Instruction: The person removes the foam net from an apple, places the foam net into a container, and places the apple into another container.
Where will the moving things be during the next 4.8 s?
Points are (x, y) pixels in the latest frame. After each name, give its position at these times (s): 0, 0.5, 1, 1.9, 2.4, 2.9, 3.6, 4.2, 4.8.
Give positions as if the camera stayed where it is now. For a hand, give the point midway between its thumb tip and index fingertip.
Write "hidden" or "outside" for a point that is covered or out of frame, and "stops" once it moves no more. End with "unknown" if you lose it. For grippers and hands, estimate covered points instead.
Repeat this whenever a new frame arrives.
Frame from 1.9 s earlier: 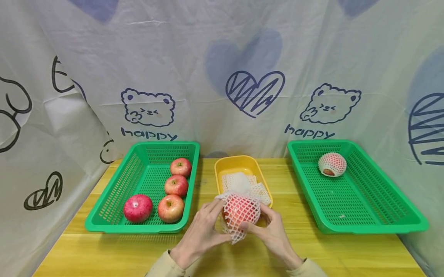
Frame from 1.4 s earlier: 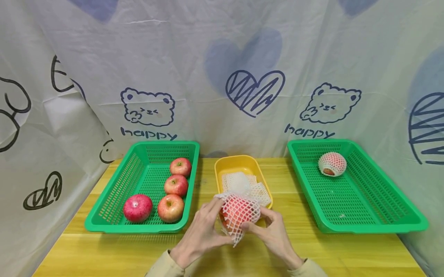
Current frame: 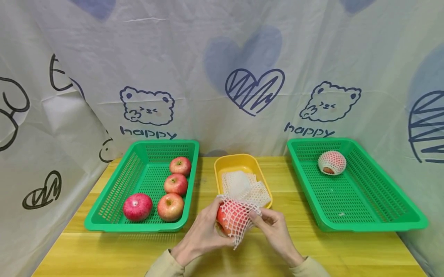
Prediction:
red apple: (233, 216) (232, 217) (230, 217) (228, 216) (225, 215) (222, 214) (218, 213) (215, 213) (214, 214)
white foam net: (241, 215) (242, 216) (245, 216) (248, 216) (252, 217) (255, 215) (257, 193) (250, 160) (237, 157)
left hand: (233, 214) (232, 213) (232, 214) (231, 212) (229, 210) (225, 209) (220, 205) (217, 205) (216, 206)
right hand: (245, 209) (246, 205) (251, 205) (255, 202) (258, 200) (260, 198) (266, 181) (256, 152) (243, 150)

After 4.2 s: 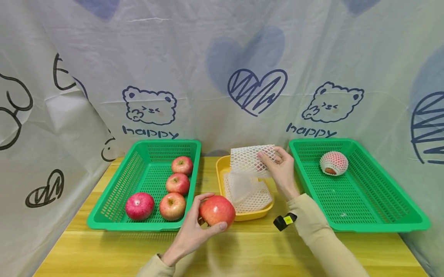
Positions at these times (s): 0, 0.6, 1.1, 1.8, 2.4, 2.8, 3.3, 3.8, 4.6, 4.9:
red apple: (217, 212) (217, 213) (215, 214) (215, 215) (214, 215) (212, 213) (208, 210) (195, 201) (165, 171) (154, 160)
white foam net: (253, 160) (239, 157) (238, 165) (237, 166) (241, 167) stops
left hand: (219, 204) (219, 206) (217, 207) (218, 208) (217, 208) (216, 206) (212, 203) (201, 194) (170, 164) (159, 154)
right hand: (258, 152) (245, 150) (243, 161) (237, 165) (234, 176) (235, 168) (240, 168) (248, 181) (256, 192) (257, 193)

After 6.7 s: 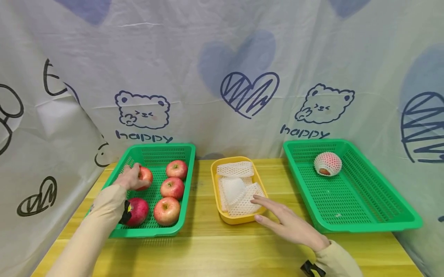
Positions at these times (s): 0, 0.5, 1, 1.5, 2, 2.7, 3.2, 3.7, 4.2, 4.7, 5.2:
left hand: (147, 174) (149, 179) (149, 179) (149, 179) (150, 178) (151, 172) (157, 170) (168, 172) (187, 188) (202, 207) (204, 209)

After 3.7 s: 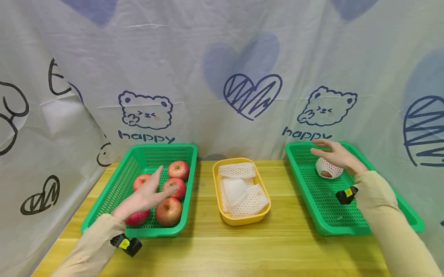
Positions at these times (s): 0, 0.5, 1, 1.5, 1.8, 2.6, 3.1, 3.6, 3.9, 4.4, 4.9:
red apple: (330, 167) (330, 167) (328, 166) (329, 168) (329, 169) (327, 173) (322, 156) (308, 144) (295, 149) (272, 164) (255, 182)
white foam net: (330, 166) (330, 166) (326, 166) (327, 168) (327, 169) (326, 173) (320, 156) (307, 144) (293, 149) (270, 164) (253, 182)
left hand: (171, 173) (190, 188) (205, 207) (206, 209) unknown
right hand: (306, 146) (316, 153) (319, 163) (321, 166) (322, 165) (320, 166) (315, 149) (303, 141) (290, 146) (268, 160) (253, 179)

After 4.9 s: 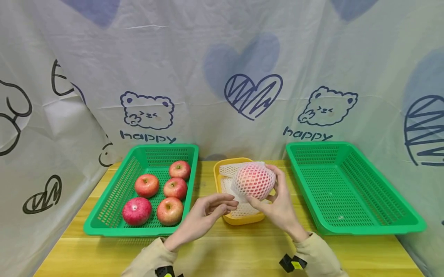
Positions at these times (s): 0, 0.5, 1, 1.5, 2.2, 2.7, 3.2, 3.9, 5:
red apple: (255, 181) (248, 190) (243, 192) (238, 199) (233, 205) (234, 208) (234, 208) (233, 209) (232, 212)
white foam net: (254, 181) (247, 190) (241, 192) (238, 199) (234, 205) (234, 209) (236, 208) (237, 210) (240, 213)
left hand: (230, 198) (228, 197) (224, 191) (223, 195) (226, 200) (228, 202) (228, 203) (229, 207) (233, 208)
right hand: (254, 178) (247, 187) (243, 191) (245, 192) (239, 199) (238, 203) (240, 204) (240, 202) (243, 206)

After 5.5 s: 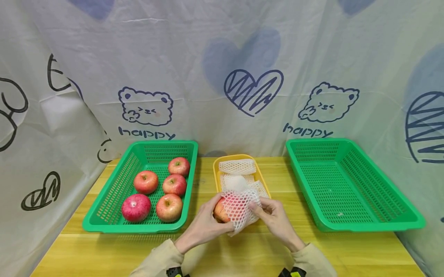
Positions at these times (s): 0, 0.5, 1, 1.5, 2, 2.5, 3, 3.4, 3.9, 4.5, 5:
red apple: (230, 209) (228, 209) (227, 209) (225, 209) (224, 211) (221, 210) (219, 211) (218, 211) (218, 210) (216, 209) (215, 207)
white foam net: (241, 209) (244, 206) (247, 203) (250, 196) (250, 186) (244, 179) (240, 181) (238, 186) stops
left hand: (232, 206) (232, 205) (232, 203) (230, 202) (229, 203) (226, 202) (224, 202) (224, 202) (224, 202) (221, 201) (218, 200)
right hand: (245, 201) (247, 198) (250, 195) (255, 184) (256, 173) (250, 164) (244, 163) (241, 180) (238, 190) (239, 188) (242, 181)

